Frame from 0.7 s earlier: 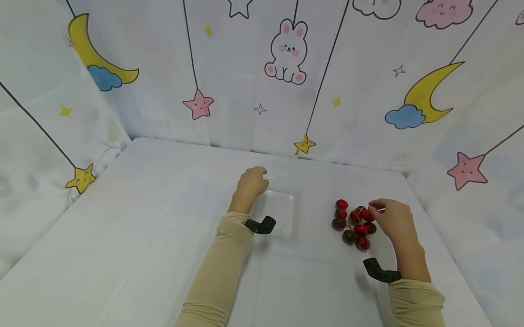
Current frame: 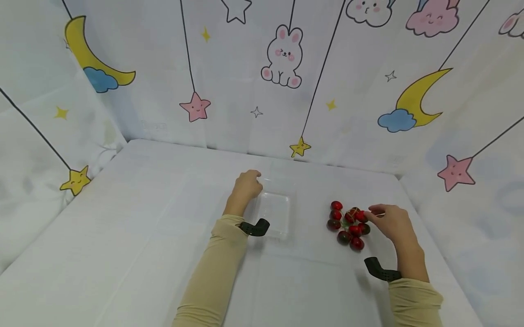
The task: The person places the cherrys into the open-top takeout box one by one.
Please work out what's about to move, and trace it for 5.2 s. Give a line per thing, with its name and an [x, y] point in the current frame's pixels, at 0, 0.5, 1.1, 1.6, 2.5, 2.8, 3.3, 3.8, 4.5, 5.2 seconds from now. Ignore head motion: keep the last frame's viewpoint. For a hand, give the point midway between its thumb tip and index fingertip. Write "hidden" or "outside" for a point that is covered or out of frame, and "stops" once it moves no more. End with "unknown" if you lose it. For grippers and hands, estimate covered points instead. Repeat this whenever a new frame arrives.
pair of red cherries joined by stems: [359, 223] [357, 223] [355, 224] [355, 223] [355, 221] [355, 216] [355, 212] [355, 208] [337, 200] [310, 206]
right hand: [370, 214] [365, 217] [364, 220] [363, 217] [363, 217] [364, 214] [365, 210] [366, 205] [349, 196] [321, 202]

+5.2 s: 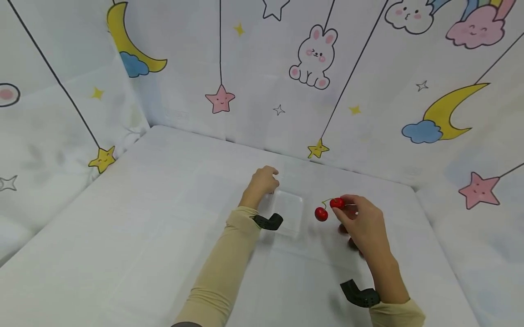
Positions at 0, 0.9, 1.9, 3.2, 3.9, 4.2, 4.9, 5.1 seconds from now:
pair of red cherries joined by stems: [329, 208] [311, 213] [300, 220] [297, 223] stops
right hand: [340, 206] [320, 210] [306, 216] [298, 219] stops

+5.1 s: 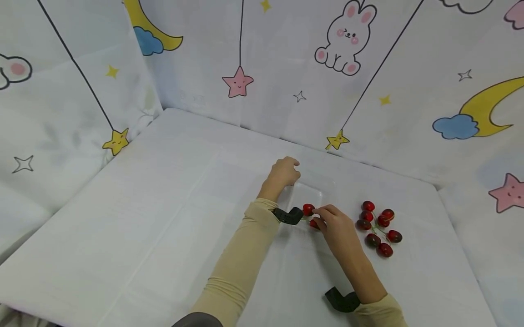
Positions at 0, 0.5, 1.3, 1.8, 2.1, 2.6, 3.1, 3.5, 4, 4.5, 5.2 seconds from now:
right hand: [315, 218] [315, 216] [328, 210] [357, 201] [374, 199] [411, 198] [414, 206] [408, 209] [402, 211] [399, 212] [395, 215]

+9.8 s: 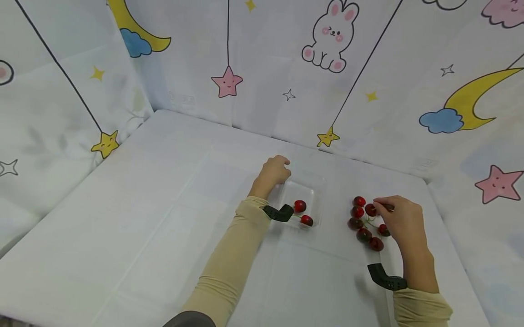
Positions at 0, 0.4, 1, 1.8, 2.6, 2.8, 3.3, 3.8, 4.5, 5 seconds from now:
single dark red cherry: [371, 210] [369, 209] [360, 207] [352, 206] [347, 205] [345, 204] [339, 204] [333, 204] [327, 205] [325, 205]
right hand: [378, 205] [376, 204] [368, 203] [358, 203] [353, 201] [351, 202] [345, 203] [339, 203] [333, 204] [331, 204]

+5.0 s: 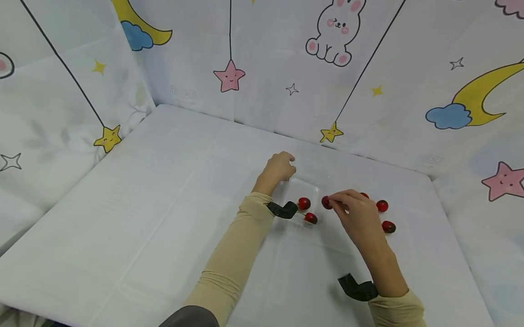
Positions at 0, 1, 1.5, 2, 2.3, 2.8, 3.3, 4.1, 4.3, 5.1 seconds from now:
single dark red cherry: [327, 202] [321, 203] [319, 204] [317, 206] [316, 207] stops
right hand: [334, 202] [330, 203] [327, 204] [324, 207] [323, 207] [321, 208] [319, 209] [317, 210] stops

